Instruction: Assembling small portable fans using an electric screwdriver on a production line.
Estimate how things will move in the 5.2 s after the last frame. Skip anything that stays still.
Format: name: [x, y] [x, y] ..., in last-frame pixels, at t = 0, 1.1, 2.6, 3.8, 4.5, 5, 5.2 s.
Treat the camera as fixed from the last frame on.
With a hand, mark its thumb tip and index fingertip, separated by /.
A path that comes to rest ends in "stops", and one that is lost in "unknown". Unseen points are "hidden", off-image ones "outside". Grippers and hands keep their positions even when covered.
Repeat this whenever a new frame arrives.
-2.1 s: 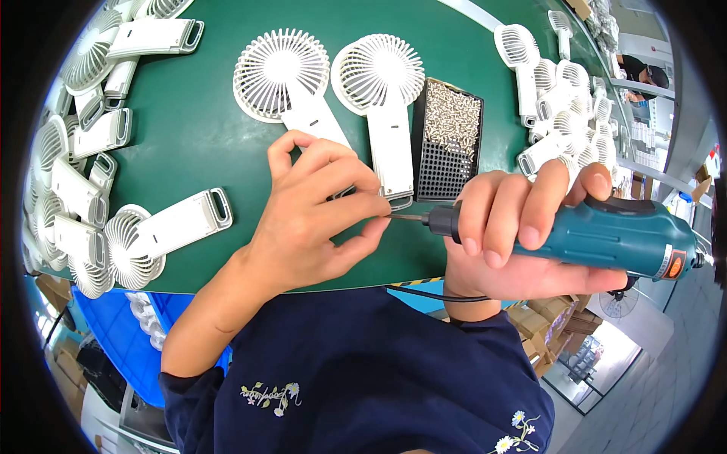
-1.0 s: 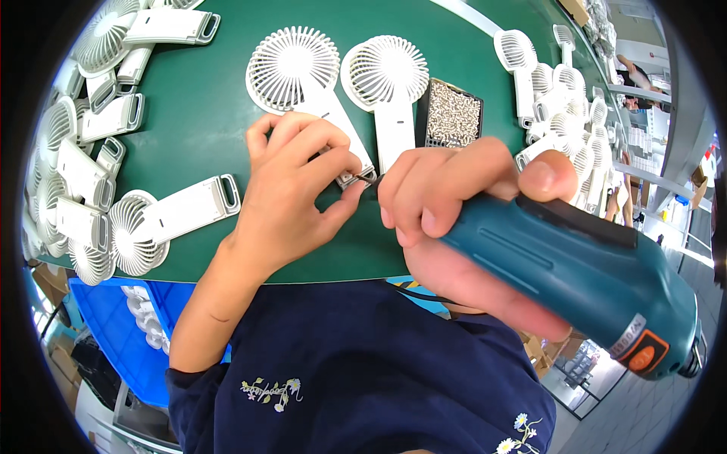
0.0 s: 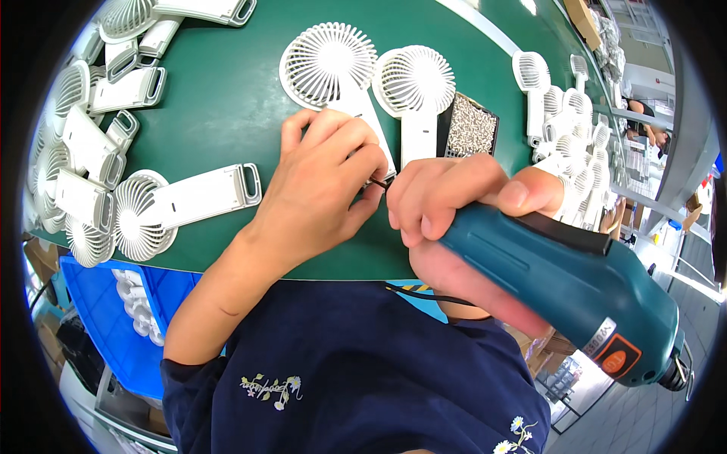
teal electric screwdriver: [545, 276] [583, 216] [588, 244] [574, 215] [579, 219] [585, 224] [576, 234]
white handheld fan: [341, 91] outside hidden hidden hidden hidden hidden
white handheld fan: [416, 106] [474, 4] hidden hidden hidden hidden hidden
white handheld fan: [176, 204] [176, 204] [178, 195] [383, 80] [390, 82] [396, 84] [397, 84]
left hand: [366, 184]/[372, 176] [407, 48]/[443, 21] [211, 225]/[221, 149] [401, 196]/[419, 178] [397, 192]/[413, 182] [376, 186]/[388, 173] [366, 175]/[381, 157]
right hand: [506, 301]/[534, 196] [583, 259]/[571, 177] [591, 291]/[618, 210] [609, 260]/[602, 183] [610, 275]/[608, 177] [611, 294]/[610, 167] [579, 320]/[590, 171]

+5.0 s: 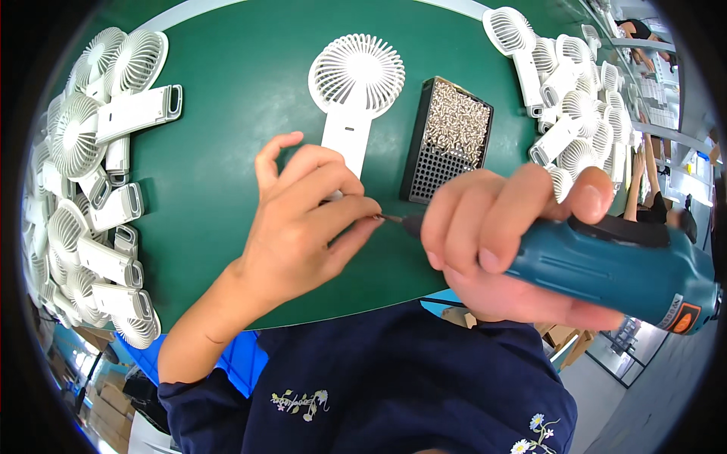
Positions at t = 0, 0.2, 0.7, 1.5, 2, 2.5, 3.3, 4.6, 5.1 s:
teal electric screwdriver: [579, 261] [557, 290] [527, 310] [540, 292] [552, 284] [519, 302] [503, 320] [599, 212] [596, 212]
white handheld fan: [352, 106] [345, 110] [341, 110] [343, 109] [339, 110] [333, 113] [359, 114] outside outside
white handheld fan: [108, 123] [108, 123] [108, 123] [108, 123] [108, 123] [108, 123] [108, 123] [265, 97] [329, 118]
left hand: [361, 222]/[366, 212] [349, 213]/[353, 198] [350, 212]/[353, 197] [351, 214]/[352, 203] [349, 216]/[351, 205] [345, 202]/[336, 196] [351, 209]/[356, 184] [271, 180]/[312, 141] [378, 216]/[401, 171]
right hand: [616, 334]/[611, 185] [567, 372]/[569, 217] [543, 400]/[520, 222] [572, 386]/[576, 228] [594, 374]/[599, 195] [550, 400]/[502, 196] [538, 417]/[534, 230] [602, 271]/[604, 161] [629, 266]/[625, 156]

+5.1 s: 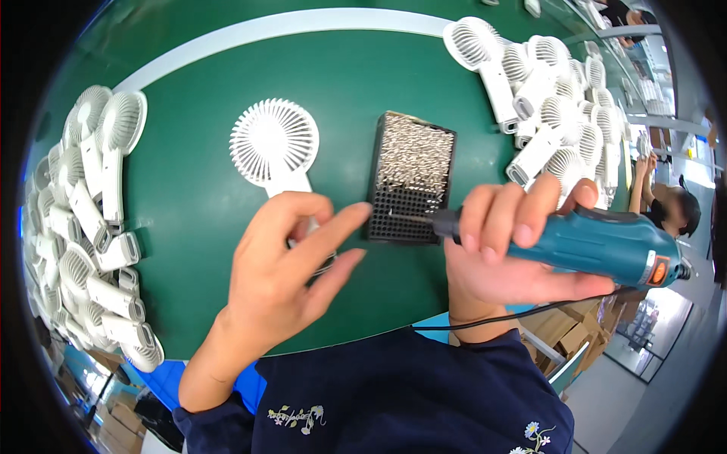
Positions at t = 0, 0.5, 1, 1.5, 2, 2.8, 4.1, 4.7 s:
teal electric screwdriver: [568, 241] [547, 277] [496, 338] [459, 362] [571, 231] [537, 268] [531, 260] [539, 266]
white handheld fan: [284, 170] [277, 170] [272, 171] [270, 169] [278, 170] [267, 175] [260, 189] [263, 188]
left hand: [343, 256]/[355, 214] [348, 265]/[342, 254] [336, 264]/[333, 250] [338, 261]/[338, 246] [340, 256]/[333, 252] [348, 261]/[345, 246] [339, 262]/[327, 248] [339, 257]/[331, 243]
right hand: [612, 295]/[599, 173] [601, 326]/[579, 204] [541, 405]/[509, 274] [481, 421]/[429, 295] [601, 314]/[586, 148] [609, 331]/[556, 155] [606, 305]/[558, 180] [601, 319]/[564, 183]

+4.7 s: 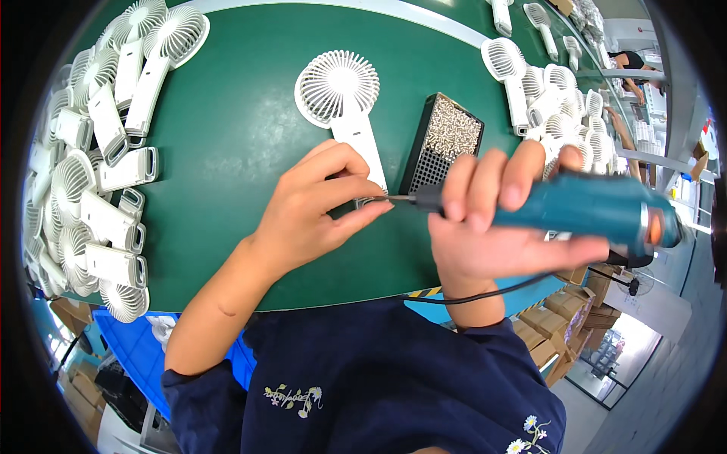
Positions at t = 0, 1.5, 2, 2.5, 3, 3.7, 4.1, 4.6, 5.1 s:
teal electric screwdriver: [562, 207] [542, 260] [537, 238] [553, 252] [564, 218] [554, 220] [563, 226] [582, 204] [576, 194]
white handheld fan: [346, 117] [334, 115] [339, 119] [343, 102] outside outside outside outside hidden
white handheld fan: [162, 59] [162, 59] [162, 59] [162, 59] [162, 59] [219, 40] [226, 14] [368, 156] [369, 149]
white handheld fan: [134, 43] [134, 43] [134, 43] [134, 43] [134, 43] [134, 43] [151, 20] [277, 100] [274, 110]
left hand: [375, 209]/[375, 192] [378, 211]/[381, 194] [379, 214]/[384, 192] [377, 203]/[390, 169] [397, 19]/outside [223, 77]/[195, 55] [230, 34]/[192, 39] [356, 188]/[318, 139] [368, 221]/[383, 152]
right hand: [605, 256]/[582, 144] [559, 354]/[552, 166] [562, 320]/[524, 144] [584, 328]/[586, 186] [590, 258]/[572, 180] [568, 261]/[540, 174] [574, 265]/[548, 179] [589, 262]/[586, 159] [589, 253]/[578, 141]

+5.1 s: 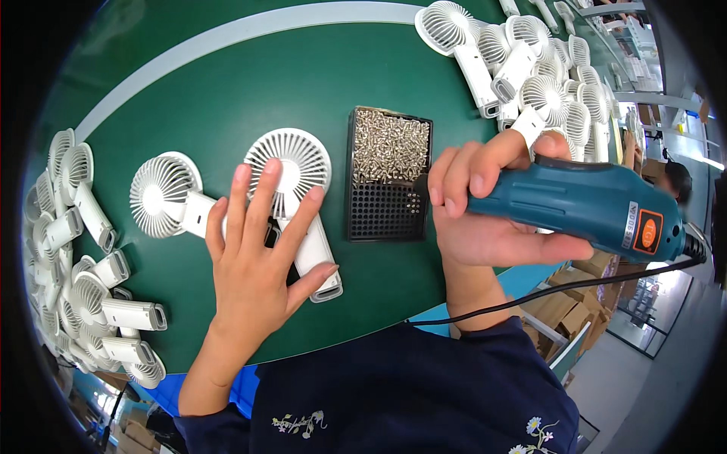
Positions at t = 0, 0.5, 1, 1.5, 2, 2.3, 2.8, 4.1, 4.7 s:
teal electric screwdriver: [562, 204] [563, 262] [504, 332] [484, 351] [497, 362] [561, 224] [562, 211] [547, 269] [484, 354]
white handheld fan: [298, 199] [293, 176] [300, 181] [307, 180] [311, 175] [300, 177] [291, 173] [303, 169] [296, 178]
white handheld fan: [185, 204] [183, 223] stops
left hand: [325, 266]/[315, 196] [351, 257]/[355, 224] [343, 279]/[336, 275] [345, 283]/[341, 278] [342, 285]/[343, 265] [343, 274]/[348, 248] [348, 256]/[349, 229] [358, 254]/[357, 230] [320, 279]/[318, 263]
right hand: [587, 276]/[556, 128] [619, 322]/[599, 185] [542, 390]/[519, 281] [507, 396]/[485, 314] [517, 422]/[519, 331] [615, 300]/[596, 154] [603, 290]/[589, 137] [611, 333]/[589, 192] [538, 419]/[525, 310]

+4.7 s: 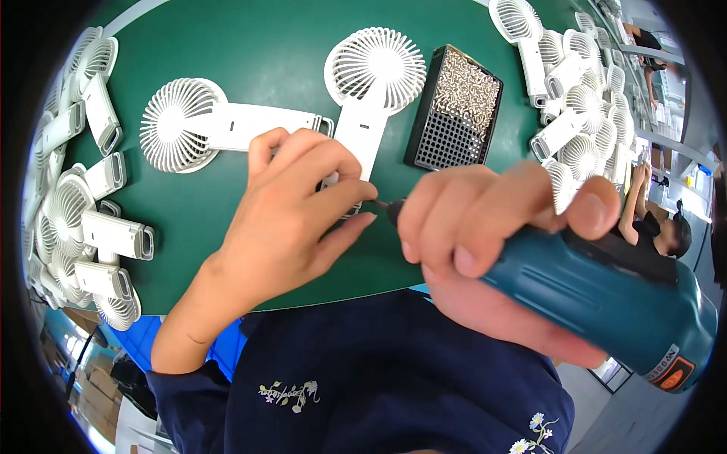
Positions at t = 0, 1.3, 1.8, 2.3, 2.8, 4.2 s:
teal electric screwdriver: [574, 289] [531, 303] [531, 296] [533, 279] [530, 277] [512, 298]
left hand: [356, 219]/[363, 198] [321, 200]/[324, 186] [320, 200]/[321, 188] [312, 195]/[314, 183] [314, 197]/[315, 187] [329, 205]/[329, 192]
right hand: [598, 370]/[640, 221] [570, 420]/[631, 168] [575, 416]/[630, 166] [588, 402]/[629, 138] [590, 399]/[626, 111] [567, 410]/[587, 155]

